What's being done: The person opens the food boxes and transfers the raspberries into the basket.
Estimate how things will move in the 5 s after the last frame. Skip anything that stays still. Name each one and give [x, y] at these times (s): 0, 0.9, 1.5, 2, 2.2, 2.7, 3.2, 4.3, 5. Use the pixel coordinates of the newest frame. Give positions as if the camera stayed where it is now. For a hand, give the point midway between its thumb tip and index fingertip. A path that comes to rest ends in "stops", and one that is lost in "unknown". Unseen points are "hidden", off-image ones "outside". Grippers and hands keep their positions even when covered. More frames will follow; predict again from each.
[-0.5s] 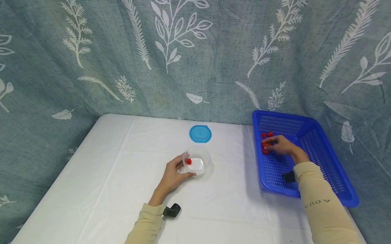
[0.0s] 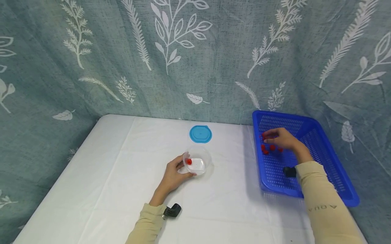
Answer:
red raspberry: [189, 161] [189, 161] [189, 161] [189, 161] [189, 161] [189, 162] [190, 162] [197, 148] [251, 114]
right hand: [266, 139] [229, 133] [204, 153] [198, 157] [197, 158] [194, 161] [194, 162] [201, 147] [252, 114]

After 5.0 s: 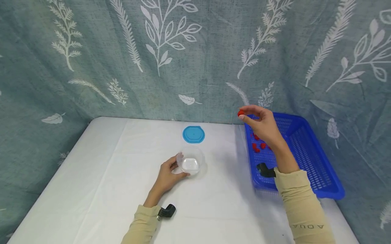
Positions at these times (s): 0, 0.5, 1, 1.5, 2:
red raspberry: [241, 113] [265, 118] [260, 136] [259, 143] [259, 143]
right hand: [242, 114] [265, 119] [262, 136] [260, 142] [259, 143]

